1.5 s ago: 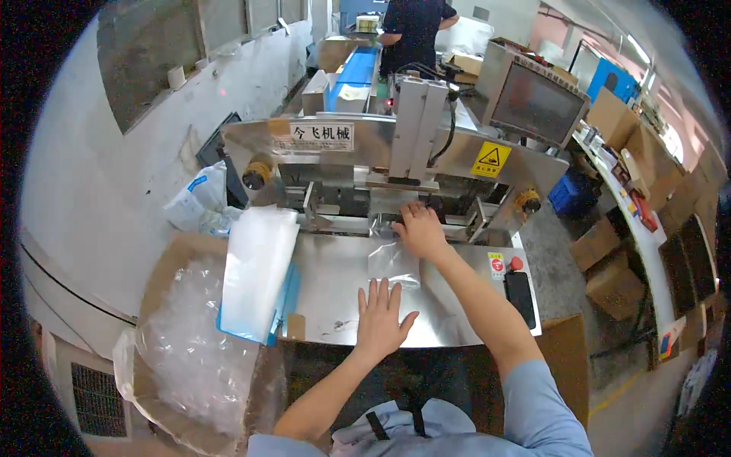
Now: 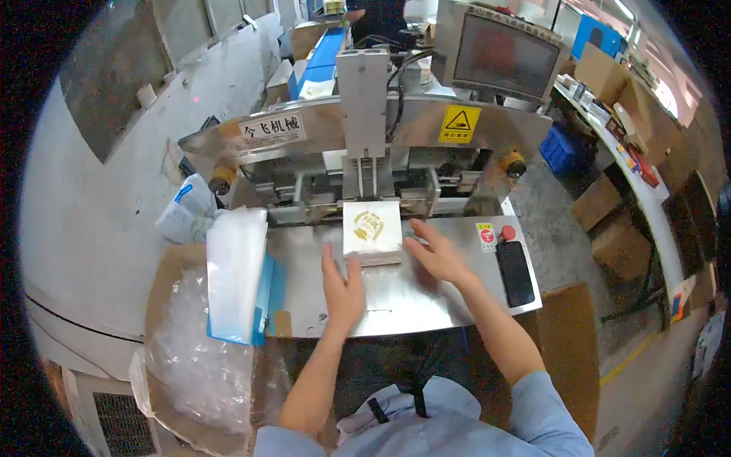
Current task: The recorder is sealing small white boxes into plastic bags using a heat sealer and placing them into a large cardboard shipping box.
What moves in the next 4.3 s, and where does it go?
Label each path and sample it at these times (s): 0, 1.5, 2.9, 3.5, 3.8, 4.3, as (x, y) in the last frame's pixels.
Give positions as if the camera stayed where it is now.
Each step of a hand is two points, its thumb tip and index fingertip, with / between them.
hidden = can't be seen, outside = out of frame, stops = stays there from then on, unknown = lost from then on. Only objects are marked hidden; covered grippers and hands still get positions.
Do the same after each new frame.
small white box with gold logo: (372, 231) (570, 354) hidden hidden hidden hidden
clear plastic bag: hidden hidden hidden hidden (230, 243) (393, 351)
left hand: (358, 258)/(333, 247) (343, 218)/(341, 216) (198, 276)/(194, 268) (209, 252)/(207, 249) (222, 257)/(221, 250) (381, 339)/(379, 347)
right hand: (409, 241)/(416, 220) (574, 359)/(579, 356) (532, 348)/(536, 344) (538, 298)/(542, 276) (478, 297)/(488, 256) (425, 324)/(425, 321)

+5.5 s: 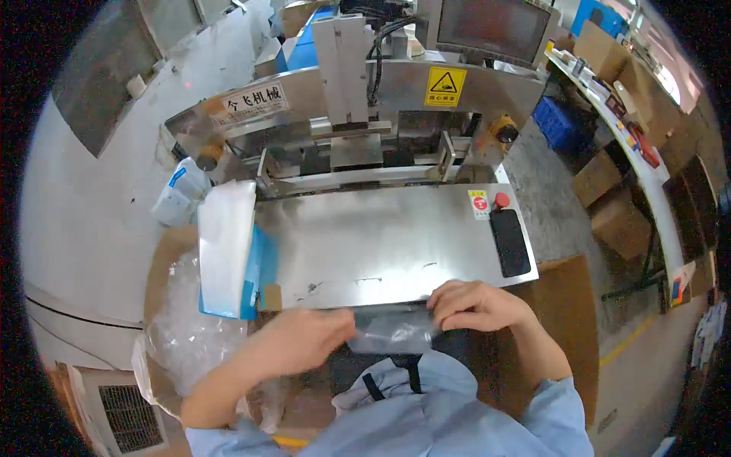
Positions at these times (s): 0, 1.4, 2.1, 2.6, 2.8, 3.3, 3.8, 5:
small white box with gold logo: hidden hidden hidden (362, 201) (362, 201) (364, 200) (398, 276) (519, 357)
clear plastic bag: (392, 330) (360, 205) (362, 202) hidden hidden hidden hidden hidden
left hand: (355, 335)/(348, 328) (397, 268)/(371, 240) (388, 265)/(356, 238) (375, 263)/(333, 240) (374, 262)/(334, 239) (344, 208)/(327, 206) (385, 272)/(371, 244) unknown
right hand: (447, 327)/(447, 326) (374, 180)/(374, 158) (373, 168)/(375, 146) (388, 180)/(391, 157) (413, 219)/(415, 194) (397, 212)/(405, 192) (425, 268)/(433, 223) (509, 366)/(513, 363)

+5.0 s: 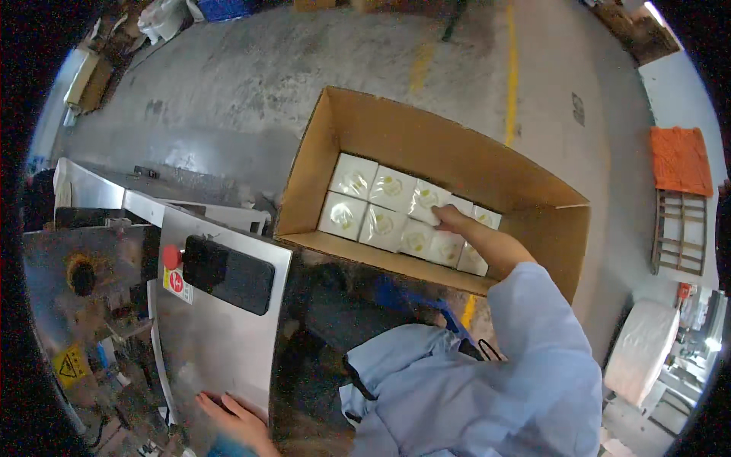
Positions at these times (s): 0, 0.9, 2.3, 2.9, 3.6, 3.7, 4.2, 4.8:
small white box with gold logo: (429, 202) hidden hidden (405, 203) stops
clear plastic bag: hidden hidden outside outside (206, 412) (199, 420) (203, 434) (182, 394)
right hand: (433, 220)/(433, 210) (399, 181)/(401, 175) outside outside/(338, 448) (172, 376)/(170, 366) (169, 374)/(169, 364) (186, 391)/(188, 387) (140, 355)/(140, 346)

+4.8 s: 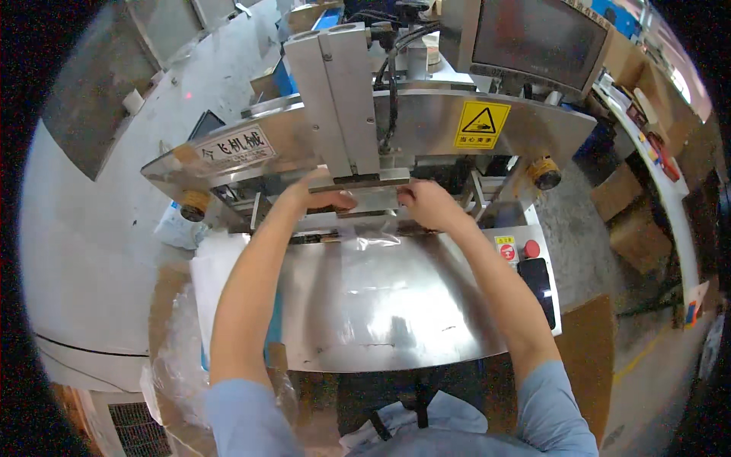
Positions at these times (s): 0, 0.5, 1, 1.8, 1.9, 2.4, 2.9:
left hand: (359, 203)/(358, 193) (412, 327)/(384, 298) (415, 325)/(387, 296) (405, 328)/(386, 299) (402, 330)/(385, 303) (385, 344)/(375, 323) outside
right hand: (409, 196)/(414, 195) (385, 226)/(384, 199) (387, 225)/(386, 195) (471, 344)/(473, 332) (468, 346)/(470, 337) (451, 362)/(453, 348) (558, 402)/(554, 394)

